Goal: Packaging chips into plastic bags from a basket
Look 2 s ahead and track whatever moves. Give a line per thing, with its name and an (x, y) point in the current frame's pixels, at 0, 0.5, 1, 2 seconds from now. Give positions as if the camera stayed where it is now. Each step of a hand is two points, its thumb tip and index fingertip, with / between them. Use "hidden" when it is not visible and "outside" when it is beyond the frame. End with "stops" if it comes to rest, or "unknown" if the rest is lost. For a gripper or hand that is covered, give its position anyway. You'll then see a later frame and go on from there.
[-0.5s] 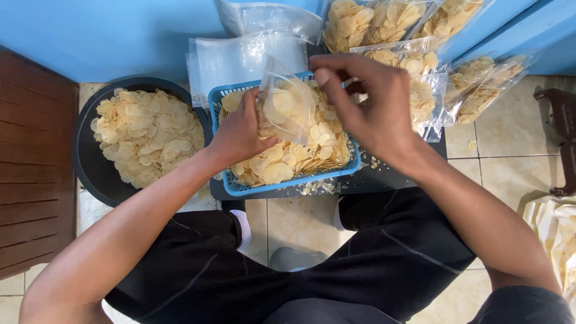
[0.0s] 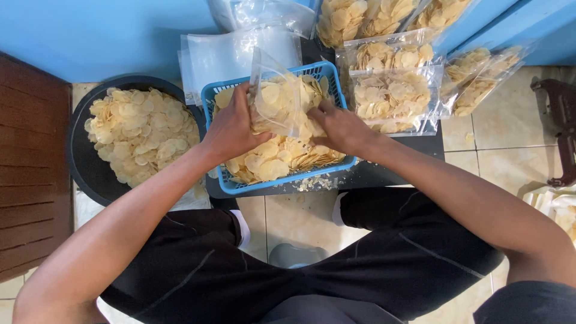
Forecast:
round pale yellow chip: hidden hidden (330, 103) (290, 86)
right hand: (313, 141)/(312, 116) (331, 121)/(326, 114) (334, 111)/(332, 102) (303, 91)/(305, 86)

